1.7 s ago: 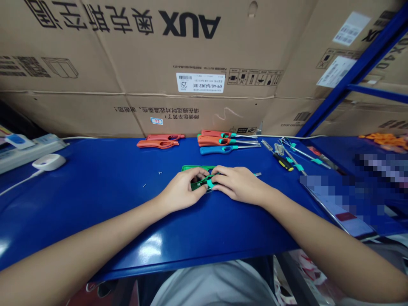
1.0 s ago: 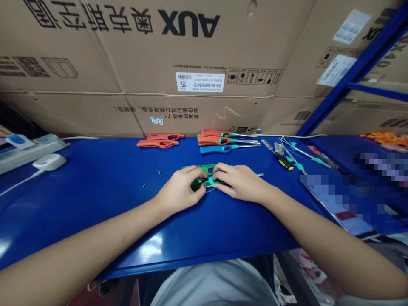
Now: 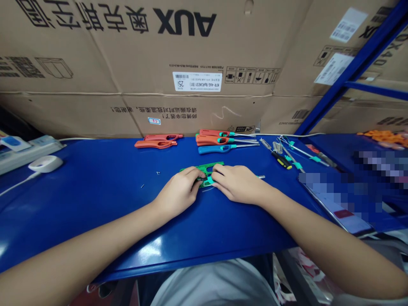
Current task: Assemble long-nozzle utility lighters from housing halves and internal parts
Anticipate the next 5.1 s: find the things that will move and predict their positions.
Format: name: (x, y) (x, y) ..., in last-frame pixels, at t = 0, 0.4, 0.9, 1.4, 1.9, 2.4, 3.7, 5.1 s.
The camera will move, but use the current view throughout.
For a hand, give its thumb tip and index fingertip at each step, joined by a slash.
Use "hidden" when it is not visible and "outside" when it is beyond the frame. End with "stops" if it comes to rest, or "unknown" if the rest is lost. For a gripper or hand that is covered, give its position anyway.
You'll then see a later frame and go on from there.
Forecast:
left hand: (199, 180)/(206, 180) (200, 180)/(206, 180) (199, 180)/(206, 180) (199, 180)/(205, 180) (199, 182)/(206, 175) (208, 184)/(207, 184) (206, 180)/(208, 175) (208, 183)/(211, 178)
right hand: (213, 184)/(215, 180) (214, 183)/(215, 181) (214, 183)/(216, 181) (214, 184)/(215, 181) (213, 184)/(216, 181) (213, 188)/(209, 175) (230, 175)/(224, 179) (220, 184)/(226, 184)

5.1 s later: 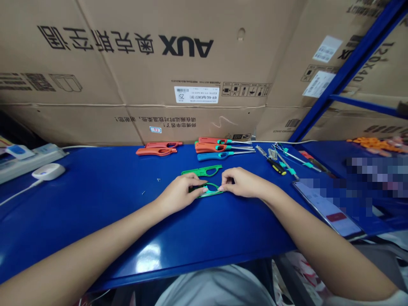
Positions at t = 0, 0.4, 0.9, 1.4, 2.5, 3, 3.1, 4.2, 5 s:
clear lighter fuel tank: (261, 150) (261, 150) (259, 151) (258, 151) (250, 149) (202, 183) (202, 183) (199, 184) (201, 187)
left hand: (207, 189)/(210, 183) (204, 184)/(208, 182) (206, 191)/(211, 183) (205, 192)/(211, 184) (208, 191)/(210, 173) (207, 187)/(209, 186) (207, 187)/(206, 187) (205, 187)/(202, 188) (207, 189)/(207, 189)
right hand: (219, 189)/(225, 189) (223, 186)/(229, 187) (249, 153)/(251, 151) (263, 156)/(259, 151) (244, 145)/(244, 145) (208, 183)/(206, 181) (209, 181)/(207, 180) (216, 190)/(218, 188) (220, 189)/(217, 189)

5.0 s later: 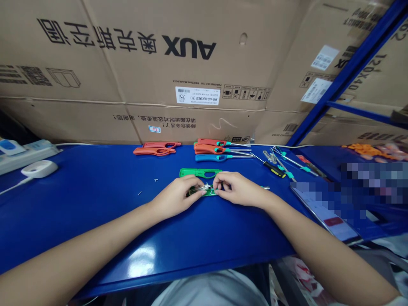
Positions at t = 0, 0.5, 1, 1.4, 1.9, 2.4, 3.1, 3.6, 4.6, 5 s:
left hand: (206, 191)/(206, 191) (206, 191)/(202, 189) (204, 184)/(204, 192) (206, 190)/(208, 190) (206, 191)/(208, 190) (206, 190)/(209, 189) (208, 190)/(212, 190) stops
right hand: (218, 192)/(216, 191) (212, 188)/(214, 188) (211, 189)/(213, 190) (211, 190)/(213, 191) (210, 190)/(213, 190) (210, 189)/(213, 190) (210, 188)/(213, 189) (212, 187)/(213, 188) (213, 183)/(213, 186) (214, 183)/(214, 186)

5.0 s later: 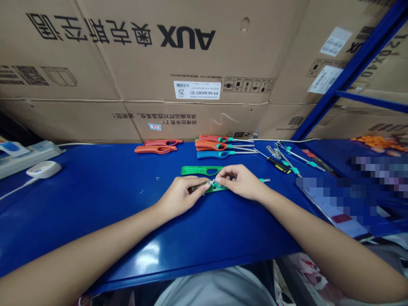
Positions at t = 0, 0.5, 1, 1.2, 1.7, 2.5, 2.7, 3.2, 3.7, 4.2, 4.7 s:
left hand: (209, 186)/(215, 185) (209, 187)/(213, 184) (205, 190)/(208, 186) (205, 188)/(209, 188) (206, 189)/(209, 192) (206, 190)/(210, 190) (205, 191)/(209, 190) (205, 191)/(207, 192) (207, 192)/(209, 182) (207, 194)/(214, 184) (204, 194)/(218, 190)
right hand: (216, 181)/(216, 184) (217, 181)/(217, 184) (222, 176)/(218, 176) (218, 180)/(214, 177) (214, 184)/(215, 181) (215, 185)/(214, 183) (215, 185)/(214, 184) (216, 184)/(213, 182) (252, 184)/(249, 180) (239, 189)/(242, 188) (227, 191)/(227, 190)

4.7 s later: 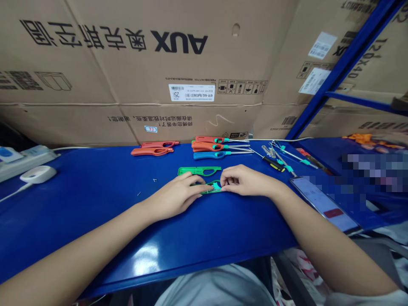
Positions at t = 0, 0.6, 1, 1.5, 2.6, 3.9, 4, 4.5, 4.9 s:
green lighter housing cover half: (200, 171) (200, 171) (200, 171) (200, 171) (208, 182) (206, 188) stops
left hand: (201, 194)/(214, 191) (198, 196)/(216, 191) (198, 195)/(214, 190) (198, 195)/(214, 192) (201, 189)/(205, 178) (198, 194)/(202, 188) stops
right hand: (223, 190)/(223, 190) (225, 190)/(222, 190) (221, 190)/(224, 191) (217, 181)/(216, 182) (219, 181)/(213, 169) (217, 192)/(210, 185) stops

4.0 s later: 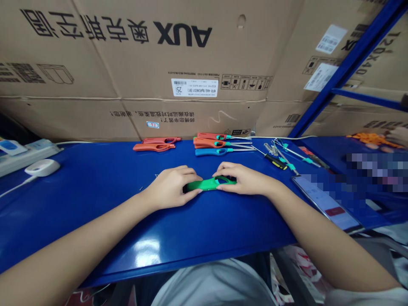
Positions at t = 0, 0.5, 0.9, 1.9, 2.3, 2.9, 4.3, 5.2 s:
green lighter housing half with metal nozzle: (209, 188) (209, 188) (209, 188) (210, 189) (209, 189) (208, 175) (209, 182) (199, 167)
green lighter housing cover half: (208, 184) (208, 184) (209, 183) (209, 185) (209, 186) (207, 173) (209, 180) (200, 165)
left hand: (200, 189)/(204, 183) (200, 191)/(204, 184) (200, 190)/(203, 184) (202, 192)/(203, 186) (198, 192)/(201, 187) (196, 181)/(197, 177) (203, 187)/(206, 184) (192, 174)/(195, 168)
right hand: (219, 188)/(212, 180) (219, 190)/(211, 181) (220, 189)/(212, 180) (220, 192)/(213, 183) (220, 191)/(211, 181) (220, 179)/(217, 176) (217, 186)/(215, 181) (238, 164)/(238, 164)

